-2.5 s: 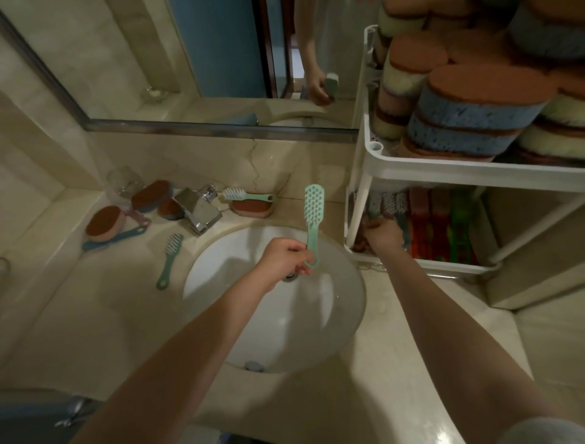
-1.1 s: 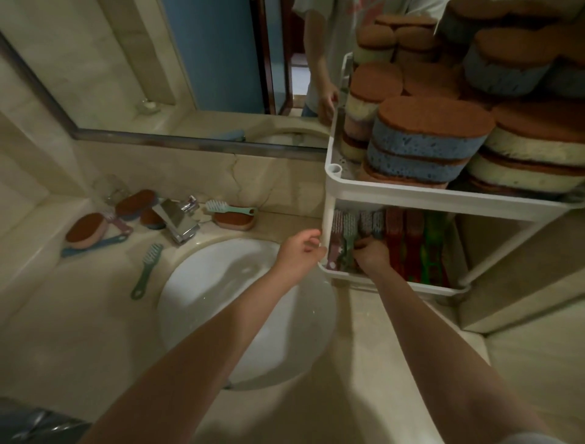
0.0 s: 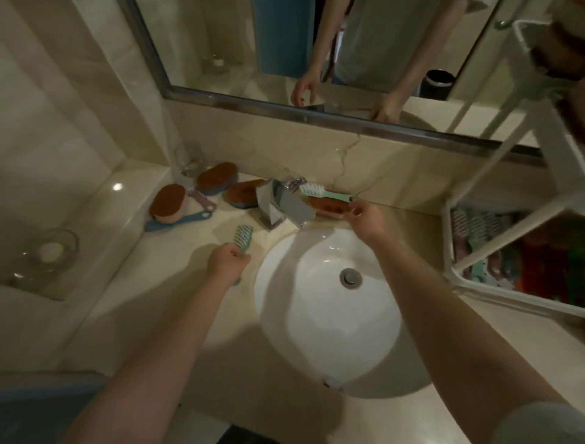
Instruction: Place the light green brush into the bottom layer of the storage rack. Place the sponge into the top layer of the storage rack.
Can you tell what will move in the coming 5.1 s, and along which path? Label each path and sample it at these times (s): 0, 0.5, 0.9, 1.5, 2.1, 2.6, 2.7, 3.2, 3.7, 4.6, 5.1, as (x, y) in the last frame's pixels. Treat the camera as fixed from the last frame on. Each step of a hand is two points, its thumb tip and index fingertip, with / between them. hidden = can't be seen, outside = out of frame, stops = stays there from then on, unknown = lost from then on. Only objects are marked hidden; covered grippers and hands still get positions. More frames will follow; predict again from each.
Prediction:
light green brush: (240, 250) (241, 250) (241, 253) (252, 246) (385, 239) (432, 242) (431, 243) (422, 263) (497, 277) (514, 254) (514, 254)
light green brush: (326, 193) (322, 192) (322, 192) (347, 194) (456, 246) (531, 257) (521, 248) (495, 247) stops
left hand: (249, 257)/(242, 255) (244, 263)/(233, 262) (244, 263)/(231, 263) (253, 260)/(251, 264) (388, 262)/(390, 272) (446, 267)/(445, 267) (446, 268)/(445, 266) (439, 288)/(439, 289) (522, 298)/(527, 312) (490, 265)/(473, 246) (435, 267)/(437, 268)
right hand: (345, 212)/(347, 206) (327, 199)/(329, 188) (326, 196)/(334, 191) (347, 202)/(351, 202) (453, 261)/(464, 266) (528, 268)/(531, 267) (523, 256)/(517, 250) (509, 262)/(500, 256) (543, 296)/(538, 294) (528, 261)/(518, 266) (489, 272)/(494, 288)

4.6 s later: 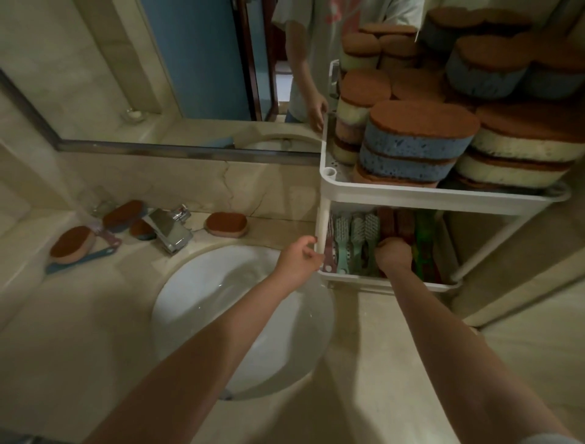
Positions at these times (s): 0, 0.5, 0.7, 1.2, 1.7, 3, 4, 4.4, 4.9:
pink sponge with brown top: (226, 224) (226, 224) (226, 224) (221, 223) (229, 225) (188, 110) outside (419, 52) (425, 50)
blue sponge with brown top: (143, 229) (143, 229) (143, 229) (144, 223) (162, 224) (166, 115) (334, 14) (335, 26) (377, 58)
left hand: (323, 254)/(317, 241) (289, 265)/(291, 265) (238, 264)/(233, 274) (136, 235)/(135, 229) (154, 231)/(155, 212) (163, 120)/(160, 107) (338, 16)/(328, 24) (344, 16)/(320, 31) (414, 46)/(360, 39)
right hand: (381, 248)/(377, 254) (327, 261)/(333, 274) (268, 266)/(268, 267) (214, 225)/(219, 209) (209, 233)/(223, 214) (175, 91)/(193, 107) outside (393, 60)/(439, 47) (437, 41)/(434, 60)

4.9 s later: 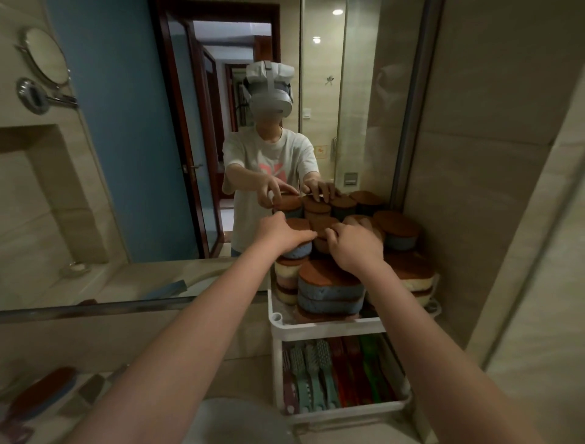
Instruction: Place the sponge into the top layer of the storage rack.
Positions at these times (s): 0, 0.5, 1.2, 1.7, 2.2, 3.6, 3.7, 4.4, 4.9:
pink sponge with brown top: outside outside outside outside outside outside outside (89, 275) (224, 248)
blue sponge with brown top: (43, 394) (43, 394) (43, 394) (43, 394) (41, 394) (34, 346) (39, 336) (153, 262) (271, 238)
left hand: (317, 228)/(284, 220) (296, 212)/(284, 218) (99, 287)/(103, 287) outside outside outside outside (82, 284)/(90, 265) (223, 253)/(220, 232)
right hand: (329, 225)/(332, 231) (322, 228)/(326, 224) (115, 297)/(125, 283) (1, 403)/(21, 386) (23, 413)/(40, 380) (2, 349)/(12, 344) (2, 338)/(16, 334) (112, 258)/(127, 256) (258, 224)/(263, 221)

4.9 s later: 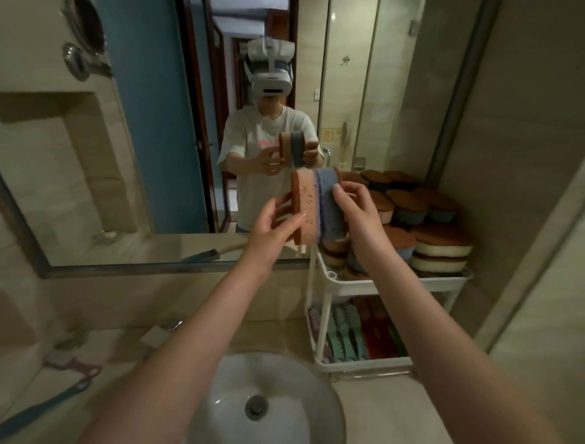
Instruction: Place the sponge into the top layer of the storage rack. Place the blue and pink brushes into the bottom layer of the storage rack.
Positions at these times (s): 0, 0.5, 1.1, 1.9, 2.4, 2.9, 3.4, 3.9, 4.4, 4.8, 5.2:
pink sponge with brown top: (304, 207) (365, 208) (388, 220) (388, 227) stops
blue sponge with brown top: (330, 204) (424, 209) (434, 226) (448, 224) stops
pink brush: (73, 365) (73, 365) (73, 365) (73, 365) (73, 365) (73, 365) (73, 365) (71, 363) (64, 355) (87, 315) (171, 291)
blue brush: (41, 408) (41, 408) (41, 408) (41, 408) (41, 408) (41, 408) (47, 408) (53, 413) (47, 401) (58, 352) (152, 316)
left hand: (304, 211)/(297, 194) (371, 210)/(362, 186) (398, 224)/(400, 200) (380, 208)/(381, 199) (220, 235)/(224, 236) (50, 323)/(56, 322) (18, 406)/(14, 398) (24, 430)/(28, 410) (33, 402)/(30, 400) (42, 348)/(26, 358) (134, 307)/(128, 312)
right hand: (335, 188)/(334, 186) (424, 210)/(426, 188) (440, 232)/(428, 212) (418, 219)/(409, 206) (255, 249)/(253, 241) (99, 322)/(101, 314) (76, 370)/(96, 365) (87, 363)/(94, 355) (85, 361)/(85, 363) (97, 330)/(99, 330) (178, 308)/(176, 308)

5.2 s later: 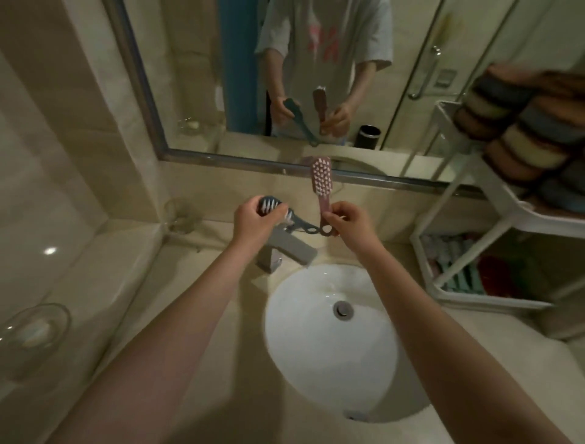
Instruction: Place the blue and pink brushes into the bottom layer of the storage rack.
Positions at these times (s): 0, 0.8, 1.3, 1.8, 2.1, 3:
pink brush: (324, 194) (476, 275) (489, 256) (449, 270) (460, 267) (460, 267)
blue brush: (288, 216) (408, 269) (427, 266) (419, 268) (440, 284) (452, 252)
left hand: (285, 205)/(279, 209) (423, 257)/(412, 260) (446, 255)/(433, 260) (438, 256)/(429, 258) (465, 271)/(450, 274) (486, 249)/(463, 237)
right hand: (325, 213)/(322, 213) (465, 293)/(462, 292) (475, 266)/(475, 269) (442, 269)/(440, 281) (465, 273)/(460, 267) (468, 264)/(463, 265)

